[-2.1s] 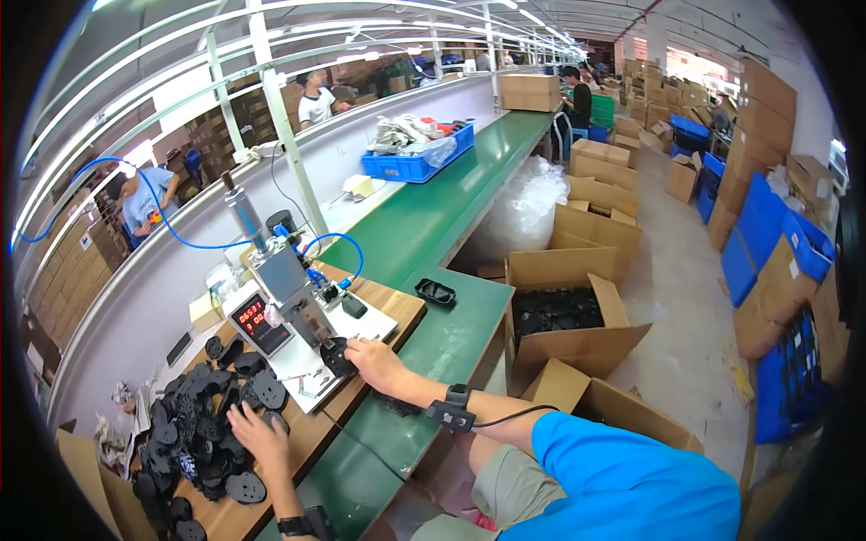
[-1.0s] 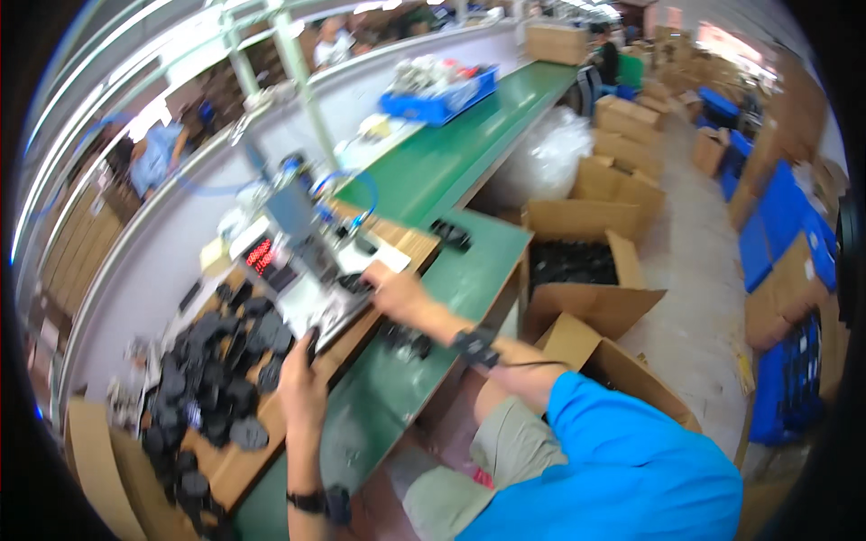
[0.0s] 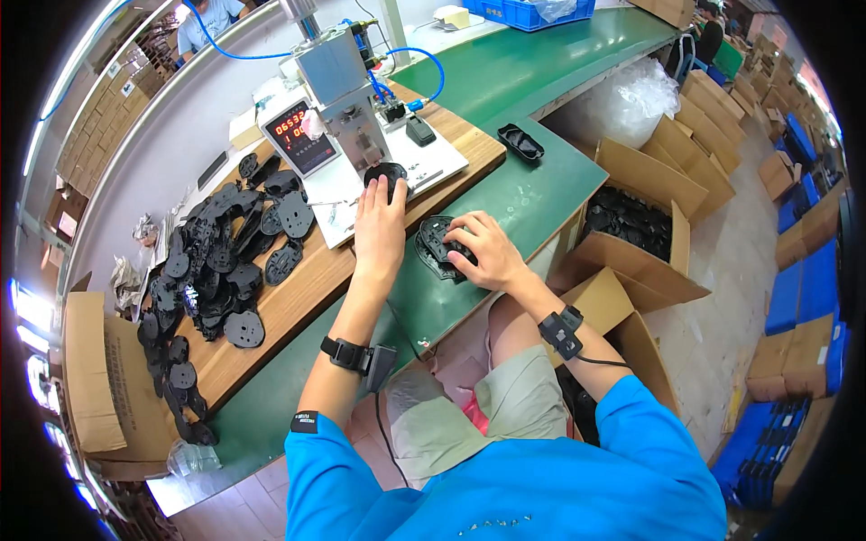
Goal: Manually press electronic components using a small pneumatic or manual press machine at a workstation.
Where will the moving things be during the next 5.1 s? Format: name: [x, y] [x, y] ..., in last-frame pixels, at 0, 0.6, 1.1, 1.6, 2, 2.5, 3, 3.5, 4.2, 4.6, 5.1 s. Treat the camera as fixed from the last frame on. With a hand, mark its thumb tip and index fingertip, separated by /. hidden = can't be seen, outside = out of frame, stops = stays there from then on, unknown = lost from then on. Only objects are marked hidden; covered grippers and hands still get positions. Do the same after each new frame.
black oval plastic plate: [386, 180] [387, 179] [395, 188] [387, 182] [386, 183] [385, 182] [482, 220] stops
black oval plastic plate: [283, 261] [283, 261] [283, 261] [290, 284] [302, 278] [325, 246] [383, 180] [376, 179] [389, 181] stops
left hand: [387, 207]/[396, 179] [395, 204]/[392, 168] [394, 221]/[384, 179] [331, 303]/[310, 275] [313, 303]/[303, 277] [327, 277]/[328, 250] [390, 209]/[402, 182] [399, 206]/[390, 164] outside unknown
right hand: [449, 257]/[451, 241] [451, 232]/[445, 206] [420, 199]/[404, 173] [418, 197]/[403, 185] [415, 197]/[401, 187] [412, 193]/[403, 184] [499, 240]/[498, 213] [416, 211]/[403, 186] [418, 198]/[404, 185] stops

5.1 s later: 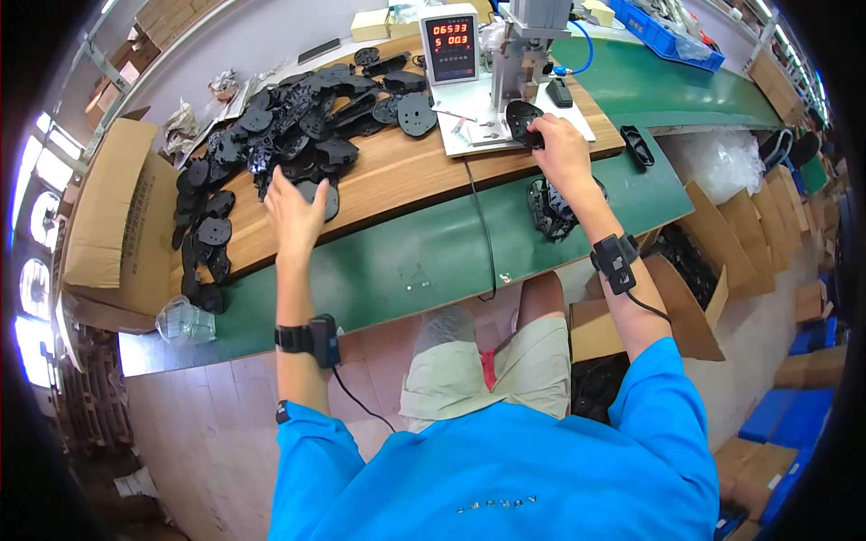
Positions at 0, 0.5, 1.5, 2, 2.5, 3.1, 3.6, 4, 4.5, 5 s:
black oval plastic plate: [524, 122] [537, 123] [527, 209] stops
black oval plastic plate: [319, 199] [309, 194] [536, 139] [526, 117] [526, 117] [525, 119] [524, 124] [526, 124] [526, 121] [518, 205]
black oval plastic plate: hidden hidden [320, 197] [320, 197] [320, 197] [320, 197] [320, 197] [319, 202] [368, 201] [467, 166]
left hand: [323, 183]/[275, 166] [303, 189]/[278, 170] [510, 162]/[531, 137] [516, 142]/[525, 121] [521, 144]/[529, 123] [524, 143]/[531, 120] [513, 155]/[517, 112] [355, 215]/[324, 188] [367, 235]/[372, 196] [444, 193]/[465, 154]
right hand: [540, 147]/[534, 131] [541, 141]/[535, 137] [512, 235]/[514, 211] [512, 237]/[514, 219] [510, 237]/[513, 220] [538, 210]/[541, 187] [538, 138]/[534, 131] [540, 140]/[535, 134] [540, 139]/[534, 132] [531, 229]/[531, 195]

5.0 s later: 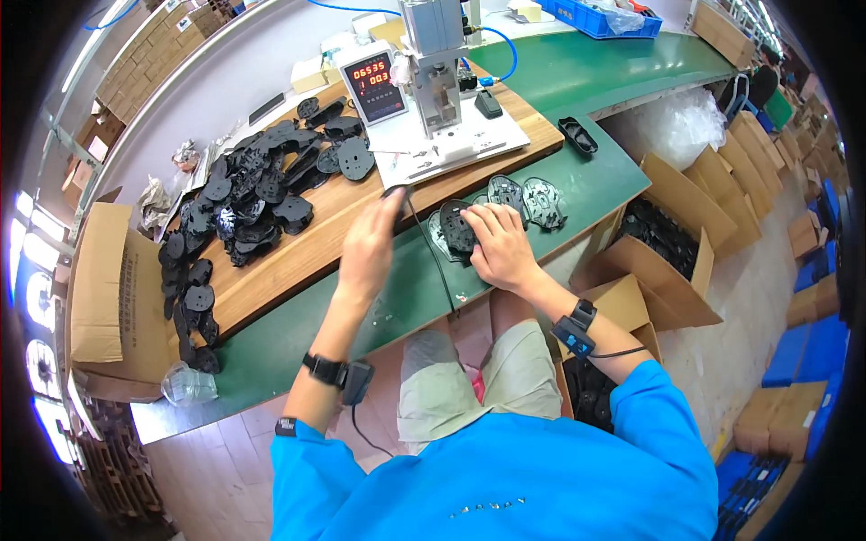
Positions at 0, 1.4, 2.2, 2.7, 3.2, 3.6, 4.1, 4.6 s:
black oval plastic plate: [396, 203] [453, 147] [454, 145] [452, 145] [527, 150] [551, 189] stops
black oval plastic plate: [294, 212] [294, 212] [364, 225] [361, 228] [454, 151] [454, 140] stops
left hand: [386, 231]/[396, 191] [389, 196]/[378, 164] [371, 255]/[372, 227] [367, 257]/[373, 231] [452, 183]/[470, 156] [455, 168]/[468, 146] [448, 169]/[463, 146] [454, 170]/[456, 142]
right hand: [477, 246]/[470, 213] [475, 165]/[466, 151] [477, 163]/[467, 151] [474, 164]/[465, 151] [543, 163]/[541, 147] [569, 213]/[566, 189] [565, 210]/[568, 183] [481, 183]/[477, 149]

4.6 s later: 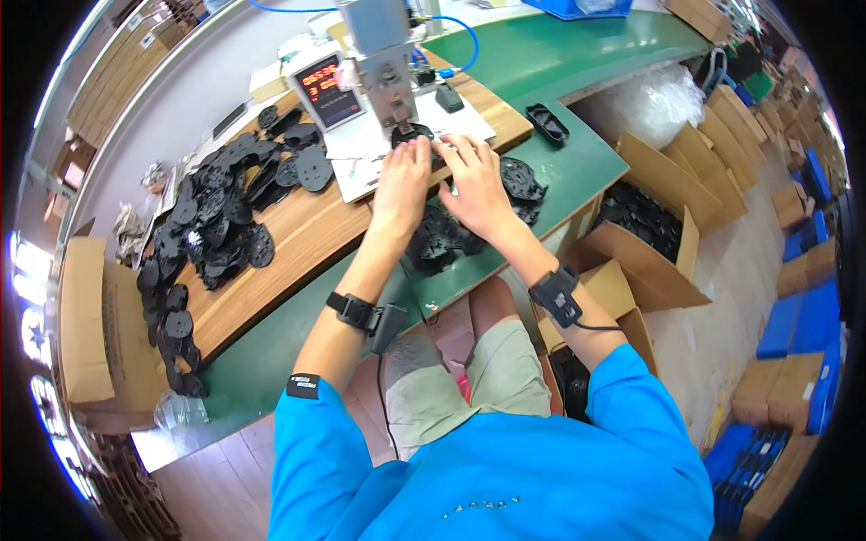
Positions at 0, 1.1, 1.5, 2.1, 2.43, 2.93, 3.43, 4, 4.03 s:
black oval plastic plate: [258, 245] [307, 266] [292, 249] [295, 254] [297, 255] [298, 255] [298, 244] stops
left hand: [416, 169]/[416, 139] [319, 275]/[299, 253] [309, 277]/[298, 250] [314, 278]/[299, 254] [312, 278]/[299, 254] [314, 279]/[300, 256] [320, 276]/[293, 243] [324, 277]/[298, 249] [323, 277]/[298, 250]
right hand: [445, 181]/[437, 146] [437, 163]/[425, 148] [436, 157]/[419, 147] stops

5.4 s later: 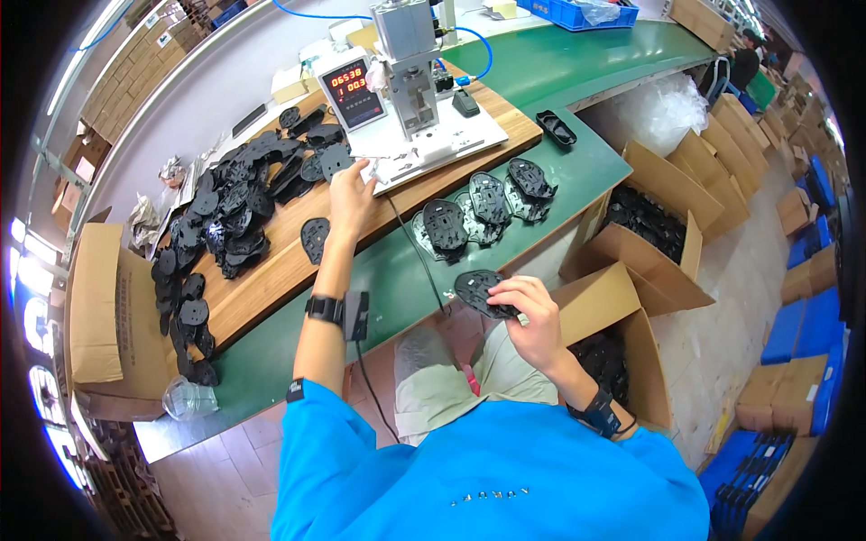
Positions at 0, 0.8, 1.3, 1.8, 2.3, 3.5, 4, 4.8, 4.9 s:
black oval plastic plate: [484, 292] [486, 197] [486, 197] hidden hidden hidden hidden hidden hidden
black oval plastic plate: [315, 239] [350, 266] [430, 240] [468, 209] [440, 142] stops
black oval plastic plate: [334, 160] [334, 160] [334, 160] [342, 163] [314, 174] [353, 213] [341, 212] [356, 201] [357, 199]
left hand: [374, 177]/[369, 168] [345, 290]/[340, 265] [354, 238]/[340, 208] [346, 190]/[331, 169] [327, 217]/[327, 203] [363, 221]/[353, 203] [348, 214]/[337, 197] [354, 219]/[358, 190] [354, 219]/[358, 189]
right hand: [511, 314]/[495, 300] [487, 235]/[480, 199] [452, 253]/[432, 235] [503, 225]/[485, 206] [466, 164]/[446, 148] [453, 166]/[440, 160] [452, 166]/[438, 158] [455, 164]/[443, 158] [458, 162]/[444, 155]

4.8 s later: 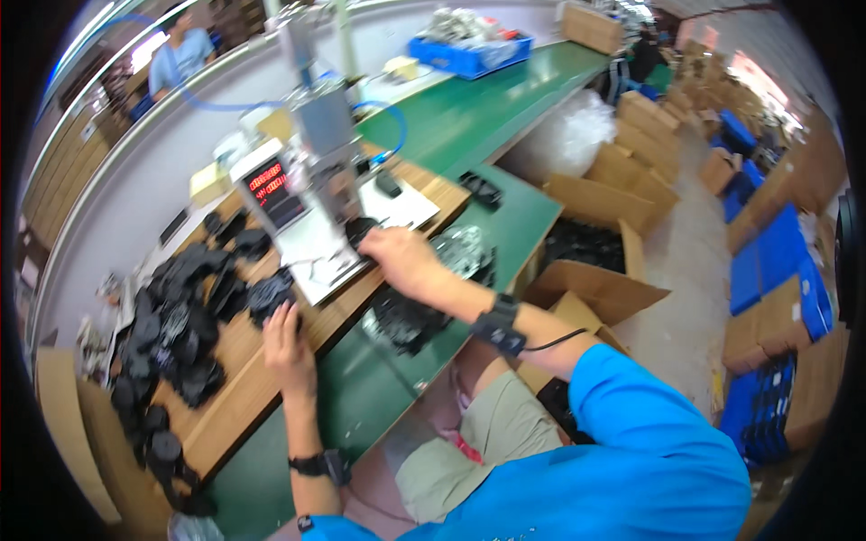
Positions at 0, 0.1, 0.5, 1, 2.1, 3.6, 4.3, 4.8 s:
black oval plastic plate: [361, 234] [364, 235] [360, 239] [433, 243] [443, 263] [443, 263] [443, 263] hidden
black oval plastic plate: [295, 319] [295, 316] [297, 313] [361, 241] [362, 239] [366, 230] [400, 286] hidden
black oval plastic plate: [269, 293] [269, 293] [269, 293] [269, 293] [269, 293] [247, 328] [344, 345] [366, 242]
left hand: [296, 335]/[293, 306] [296, 335]/[293, 305] [298, 323]/[293, 300] [368, 269]/[379, 241] [374, 266]/[372, 225] [256, 329]/[243, 331] [330, 355]/[316, 347] [277, 344]/[259, 328]
right hand: [382, 256]/[369, 253] [385, 254]/[369, 250] [379, 253]/[365, 250] [450, 261]/[437, 247] [387, 268]/[370, 243] [358, 266]/[357, 261] [378, 351]/[372, 314] [387, 252]/[371, 240]

